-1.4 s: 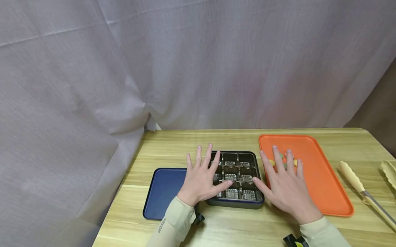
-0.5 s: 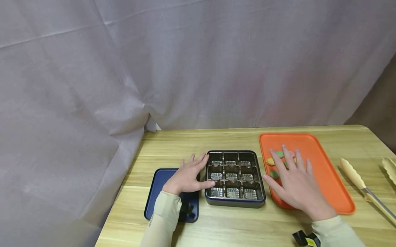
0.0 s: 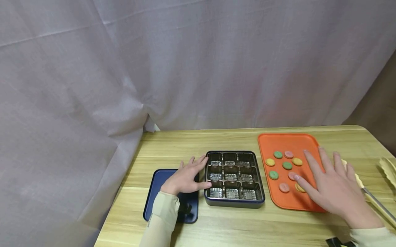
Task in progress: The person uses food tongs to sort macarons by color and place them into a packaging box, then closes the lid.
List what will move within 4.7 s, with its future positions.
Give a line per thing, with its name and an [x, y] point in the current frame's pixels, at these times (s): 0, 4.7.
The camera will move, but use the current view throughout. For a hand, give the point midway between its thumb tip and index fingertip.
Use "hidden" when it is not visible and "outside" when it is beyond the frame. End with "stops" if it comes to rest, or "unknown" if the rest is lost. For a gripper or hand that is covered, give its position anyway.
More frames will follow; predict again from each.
metal tongs with cream tips: [372, 196] [336, 202]
right hand: [305, 162] [343, 204]

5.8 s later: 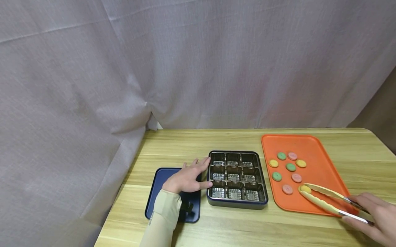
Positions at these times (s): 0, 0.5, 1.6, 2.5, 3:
metal tongs with cream tips: [342, 207] [342, 207] [341, 202] [320, 186] [293, 181]
yellow macaron: [305, 189] [305, 189] [304, 186] [285, 173] [259, 171]
right hand: [348, 208] [347, 207] [347, 204] [327, 189] [299, 184]

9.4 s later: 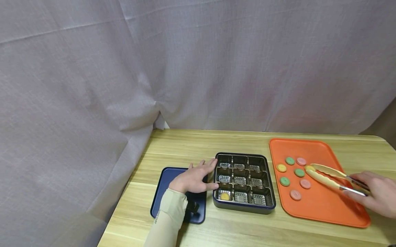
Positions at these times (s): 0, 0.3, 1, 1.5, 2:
metal tongs with cream tips: [341, 183] [341, 182] [342, 182] [334, 175] [309, 169]
yellow macaron: [310, 169] [310, 169] [311, 168] [302, 162] [277, 158]
right hand: [350, 184] [349, 184] [351, 183] [343, 178] [319, 172]

